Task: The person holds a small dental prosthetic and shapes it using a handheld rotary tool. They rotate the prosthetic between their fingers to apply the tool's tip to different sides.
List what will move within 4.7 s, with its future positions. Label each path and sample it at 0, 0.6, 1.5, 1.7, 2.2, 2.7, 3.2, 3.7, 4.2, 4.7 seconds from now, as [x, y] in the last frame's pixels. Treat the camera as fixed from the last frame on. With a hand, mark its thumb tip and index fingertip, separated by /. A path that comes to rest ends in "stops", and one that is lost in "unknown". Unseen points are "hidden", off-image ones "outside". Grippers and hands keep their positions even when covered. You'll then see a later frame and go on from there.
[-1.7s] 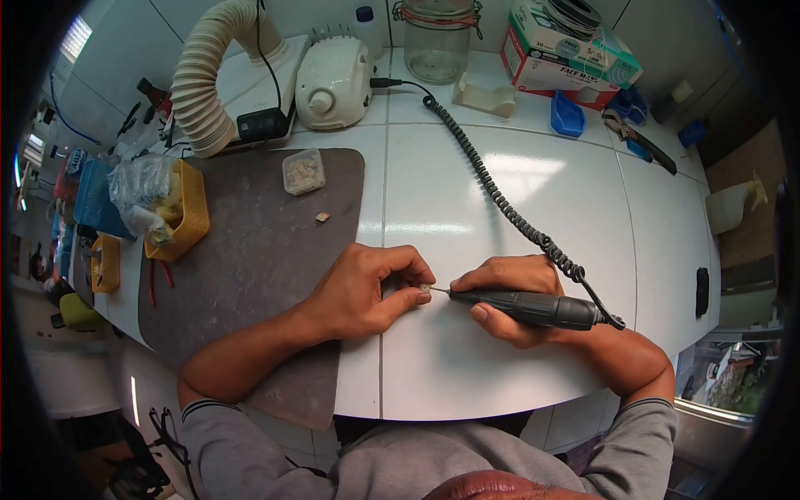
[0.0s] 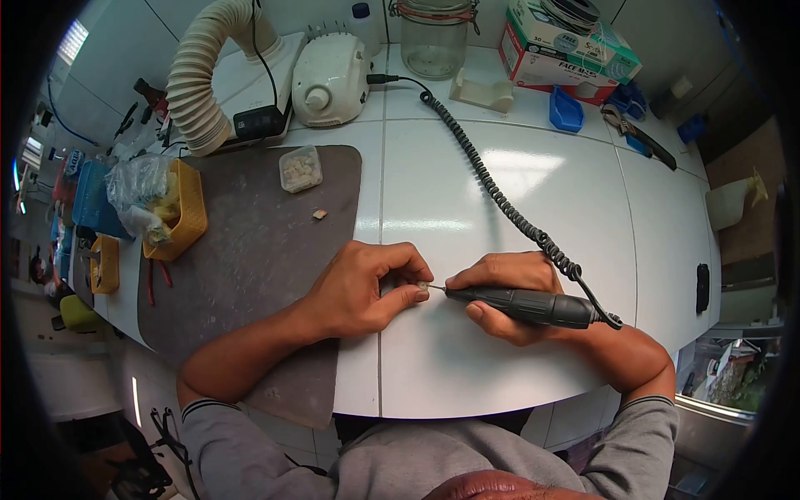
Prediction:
black handheld rotary tool: [524, 305] [530, 299] [530, 295] [535, 284] [535, 292] stops
right hand: [470, 310]/[455, 285] [479, 308]/[462, 279] [481, 303]/[463, 276] [487, 291]/[468, 267] [484, 303]/[465, 278] [486, 304]/[461, 269] stops

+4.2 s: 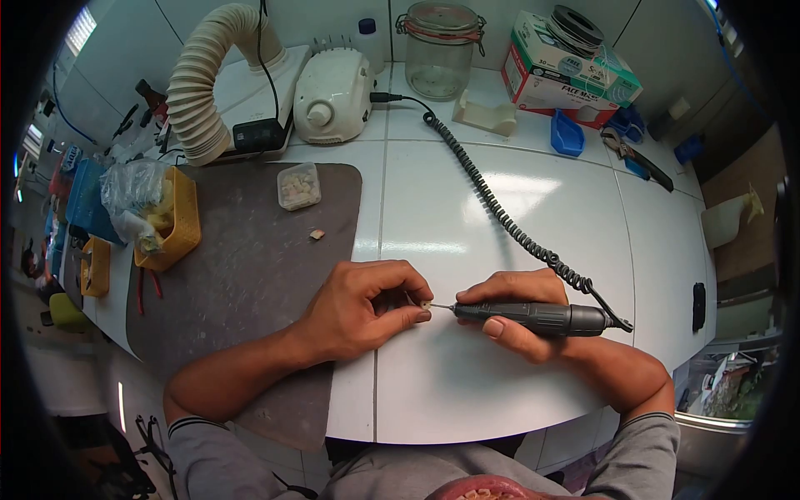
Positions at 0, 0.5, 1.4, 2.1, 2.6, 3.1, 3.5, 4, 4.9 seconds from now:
right hand: [487, 328]/[466, 297] [486, 328]/[464, 298] [479, 332]/[460, 303] [474, 332]/[460, 302] stops

